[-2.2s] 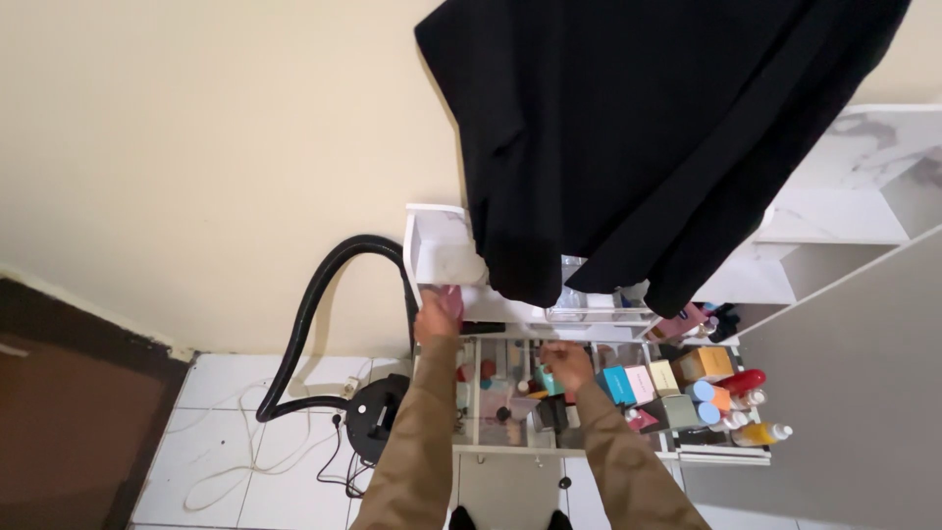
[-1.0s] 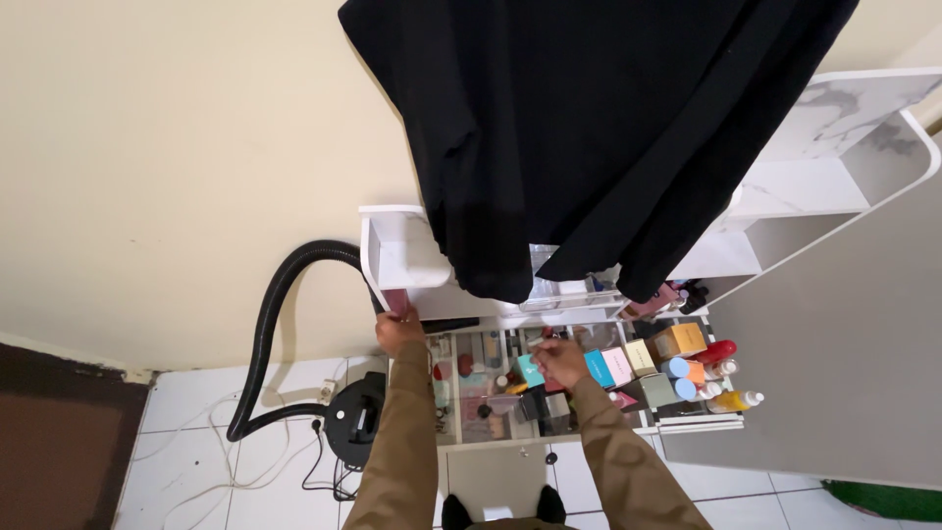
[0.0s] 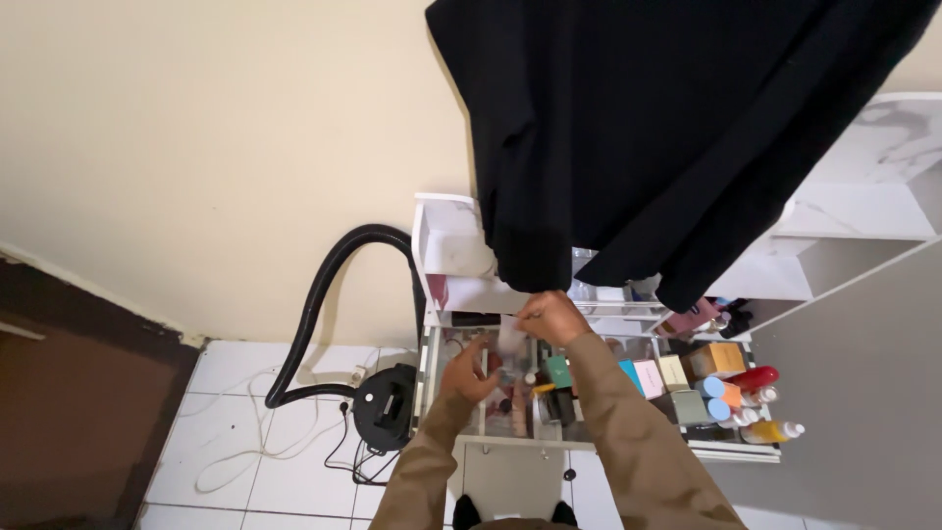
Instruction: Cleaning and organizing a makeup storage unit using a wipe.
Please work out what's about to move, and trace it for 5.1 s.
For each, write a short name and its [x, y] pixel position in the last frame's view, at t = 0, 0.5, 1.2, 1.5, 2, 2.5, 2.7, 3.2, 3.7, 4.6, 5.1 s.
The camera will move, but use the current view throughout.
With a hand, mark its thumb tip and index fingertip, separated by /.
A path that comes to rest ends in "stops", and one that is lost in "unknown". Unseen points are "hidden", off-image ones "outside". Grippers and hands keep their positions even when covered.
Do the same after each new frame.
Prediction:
pale lilac cosmetic tube: [511, 339] [485, 295] [485, 291] [511, 289] [516, 274] [510, 286] [514, 296] stops
yellow cosmetic tube: [542, 389] [542, 389] [542, 389] [542, 389] [542, 389] [542, 389] [542, 389] [553, 401] [530, 385] [479, 301] hidden
left hand: [498, 372]/[490, 340] [493, 315]/[470, 291] [490, 300]/[471, 277] [509, 306]/[494, 276] [524, 275]/[510, 277] [521, 294]/[496, 291] [513, 313]/[485, 311] [497, 341]/[485, 344] [517, 392]/[526, 371] [479, 300]/[470, 296] [491, 297]/[474, 294]
right hand: [517, 328]/[517, 323] [492, 305]/[497, 300] [487, 310]/[489, 294] [508, 308]/[511, 294] [535, 301]/[540, 291] [554, 327]/[555, 321] [550, 370]/[557, 370] [560, 394]/[566, 390] [539, 365]/[535, 359] [587, 350]/[581, 343] [586, 354]/[580, 345]

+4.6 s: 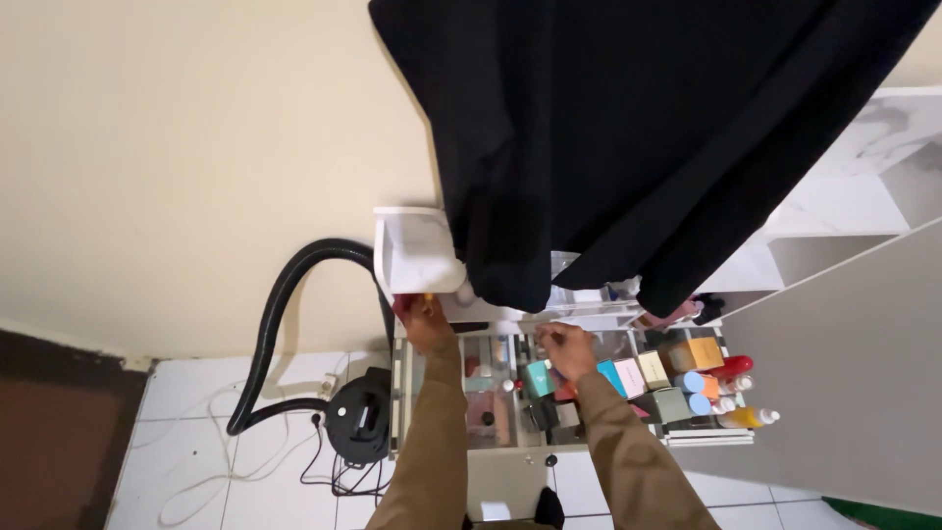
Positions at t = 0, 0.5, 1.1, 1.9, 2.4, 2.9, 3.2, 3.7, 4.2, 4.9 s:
pink cosmetic tube: [402, 306] [402, 306] [402, 306] [440, 302] [451, 307] [448, 299] [443, 296] [446, 290] [446, 290] [439, 296]
yellow cosmetic tube: [427, 299] hidden hidden [479, 295] hidden hidden hidden hidden hidden [452, 286]
small dark-capped bottle: [487, 420] [487, 420] [487, 420] hidden hidden hidden hidden hidden hidden [505, 392]
left hand: [434, 292]/[425, 289] [446, 288]/[429, 286] [454, 295]/[444, 302] [461, 334]/[460, 329] [471, 333]/[465, 323] [468, 323]/[465, 318] [465, 322]/[460, 312] [476, 329]/[457, 303] [477, 331]/[455, 302] [530, 367]/[521, 362]
right hand: [545, 334]/[538, 327] [544, 338]/[538, 329] [518, 339]/[513, 333] [454, 314]/[455, 297] [465, 298]/[463, 286] [459, 285]/[460, 276] [455, 286]/[457, 280] [452, 287]/[450, 270] [453, 286]/[454, 271] [515, 314]/[522, 320]

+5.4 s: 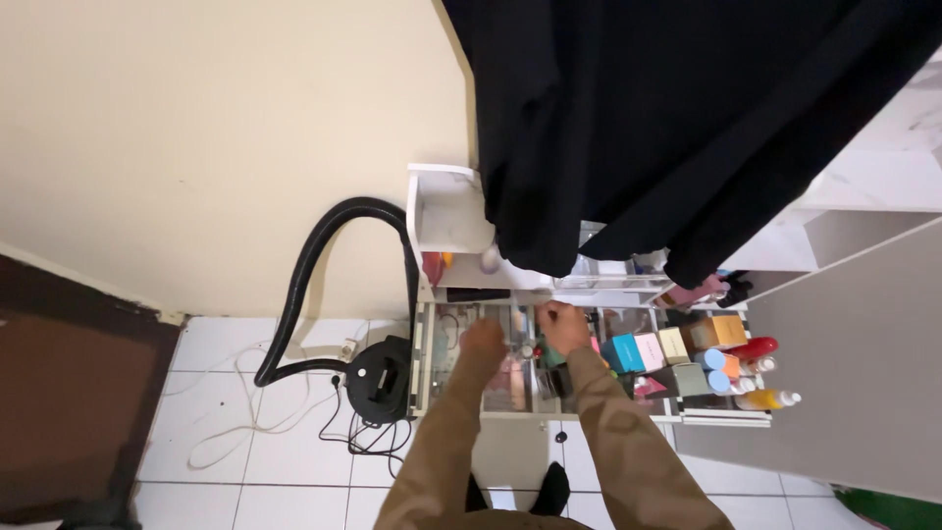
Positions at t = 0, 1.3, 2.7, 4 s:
small white-capped bottle: [527, 352] [527, 352] [465, 334] [488, 278]
left hand: [505, 346]/[498, 333] [482, 286]/[482, 262] [480, 335]/[479, 329] [476, 306]/[466, 294]
right hand: [538, 308]/[541, 312] [506, 318]/[504, 308] [506, 304]/[505, 301] [482, 289]/[490, 277]

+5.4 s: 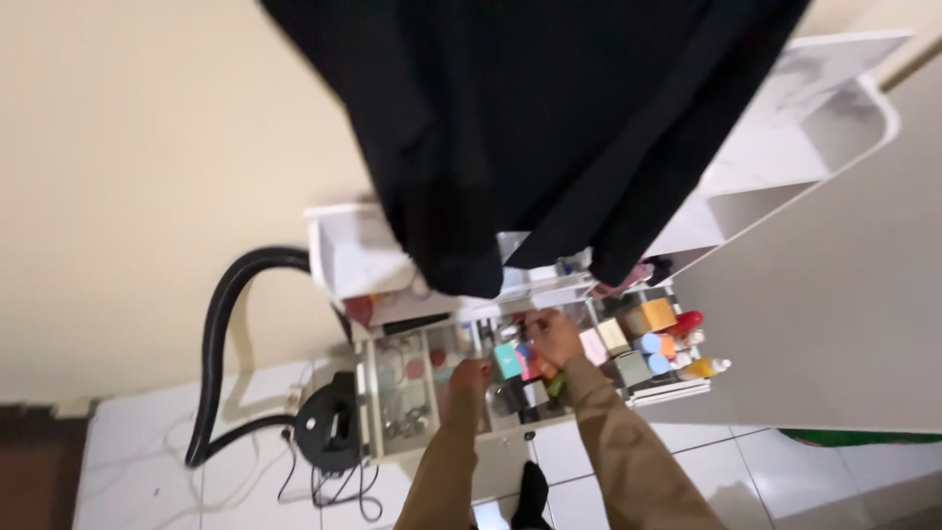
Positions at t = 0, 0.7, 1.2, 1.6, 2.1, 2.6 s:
left hand: [488, 373]/[488, 369] [490, 301]/[463, 283] [492, 320]/[468, 276] [493, 306]/[468, 267] [513, 331]/[507, 332] [539, 385]/[522, 355]
right hand: [530, 322]/[528, 318] [482, 298]/[482, 293] [472, 274]/[471, 255] [483, 290]/[478, 276] [507, 294]/[496, 287] [548, 325]/[546, 323]

